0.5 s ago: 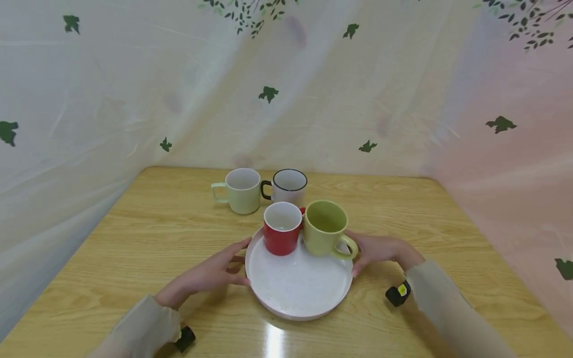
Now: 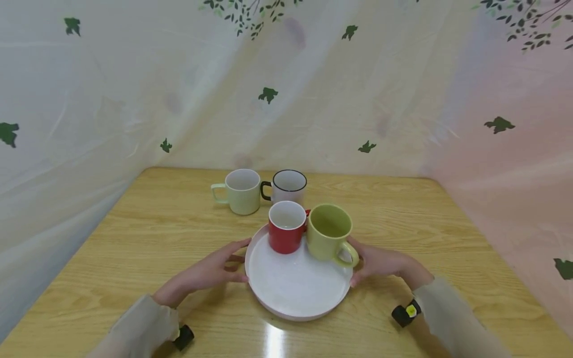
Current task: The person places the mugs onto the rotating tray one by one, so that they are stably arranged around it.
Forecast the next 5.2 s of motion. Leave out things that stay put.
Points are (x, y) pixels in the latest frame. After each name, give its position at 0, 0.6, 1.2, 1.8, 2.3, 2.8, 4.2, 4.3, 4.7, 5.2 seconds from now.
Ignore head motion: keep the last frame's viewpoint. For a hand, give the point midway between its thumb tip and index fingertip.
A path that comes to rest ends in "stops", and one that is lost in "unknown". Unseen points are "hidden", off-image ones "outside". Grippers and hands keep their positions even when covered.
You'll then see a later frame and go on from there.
left hand: (253, 256) (242, 238) (231, 216) (222, 189) (218, 184) (221, 188) stops
right hand: (342, 256) (344, 263) (343, 269) (343, 274) stops

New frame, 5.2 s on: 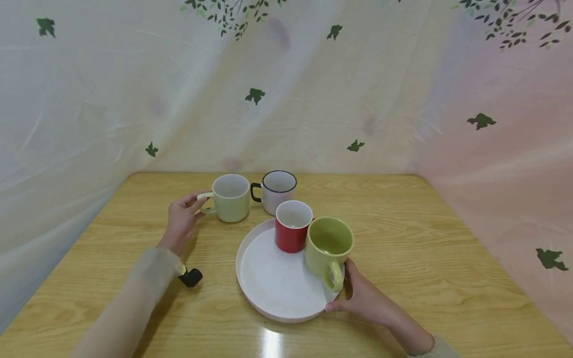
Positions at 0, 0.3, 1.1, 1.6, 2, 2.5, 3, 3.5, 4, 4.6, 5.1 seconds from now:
pale green ribbed mug: (231, 198) (232, 199) (241, 206) (247, 214) (252, 222) (256, 221) (258, 219) (262, 217) (263, 215) (267, 219) (269, 222)
left hand: (210, 194) (210, 195) (214, 201) (219, 211) (223, 218) (227, 216) (232, 214) (235, 211) (238, 210) (239, 213) (241, 216)

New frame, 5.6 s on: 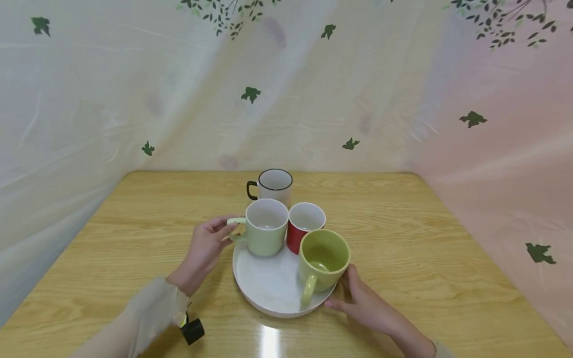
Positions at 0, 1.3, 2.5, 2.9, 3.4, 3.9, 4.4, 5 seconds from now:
left hand: (239, 220) (244, 227) stops
right hand: (330, 282) (331, 278) (330, 280) (329, 279) (329, 280) (331, 276) (336, 255) (324, 242)

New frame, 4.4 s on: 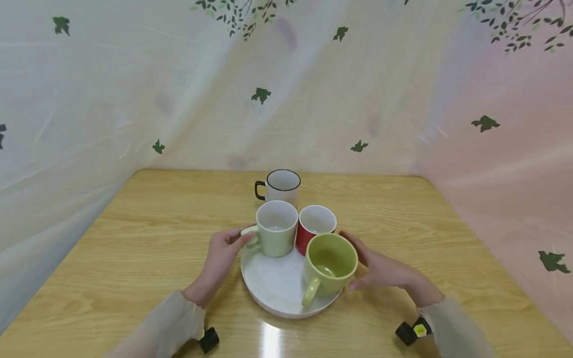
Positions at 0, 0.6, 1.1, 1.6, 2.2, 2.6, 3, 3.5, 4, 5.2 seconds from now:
pale green ribbed mug: (277, 228) (275, 228) (275, 229) (289, 226) stops
left hand: (254, 229) (254, 229) (255, 227) (237, 210) (236, 192) (246, 183) (252, 182) (258, 183) (267, 184) (269, 184)
right hand: (345, 257) (332, 244) (331, 245) (333, 252) (337, 261) (337, 263) unknown

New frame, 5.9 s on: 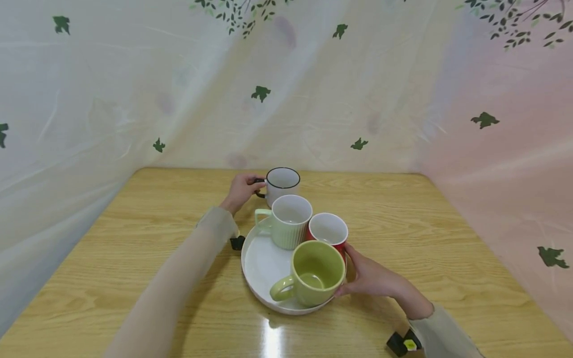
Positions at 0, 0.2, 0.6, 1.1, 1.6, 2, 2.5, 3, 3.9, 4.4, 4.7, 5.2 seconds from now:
white mug with black rim and handle: (282, 184) (280, 185) (270, 186) (265, 188) (255, 189) (246, 189) (234, 193) (228, 199) (241, 221) (243, 222) (245, 220) (246, 214)
left hand: (267, 182) (265, 181) (255, 181) (249, 184) (238, 183) (229, 184) (216, 189) (207, 196) (218, 215) (221, 215) (222, 213) (224, 206)

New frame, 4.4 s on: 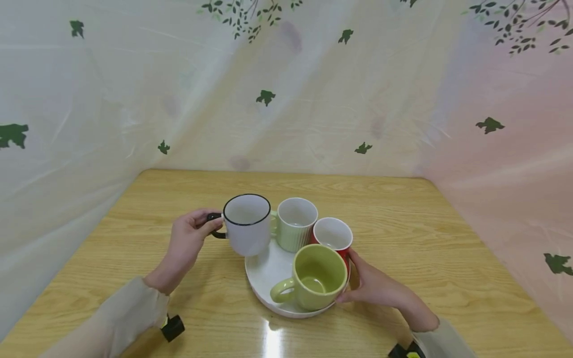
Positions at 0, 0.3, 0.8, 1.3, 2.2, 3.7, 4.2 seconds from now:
white mug with black rim and handle: (247, 224) (249, 222) (250, 216) (255, 212) (274, 213) (277, 226) (277, 227)
left hand: (225, 216) (226, 215) (229, 208) (235, 204) (254, 204) (256, 224) (258, 227)

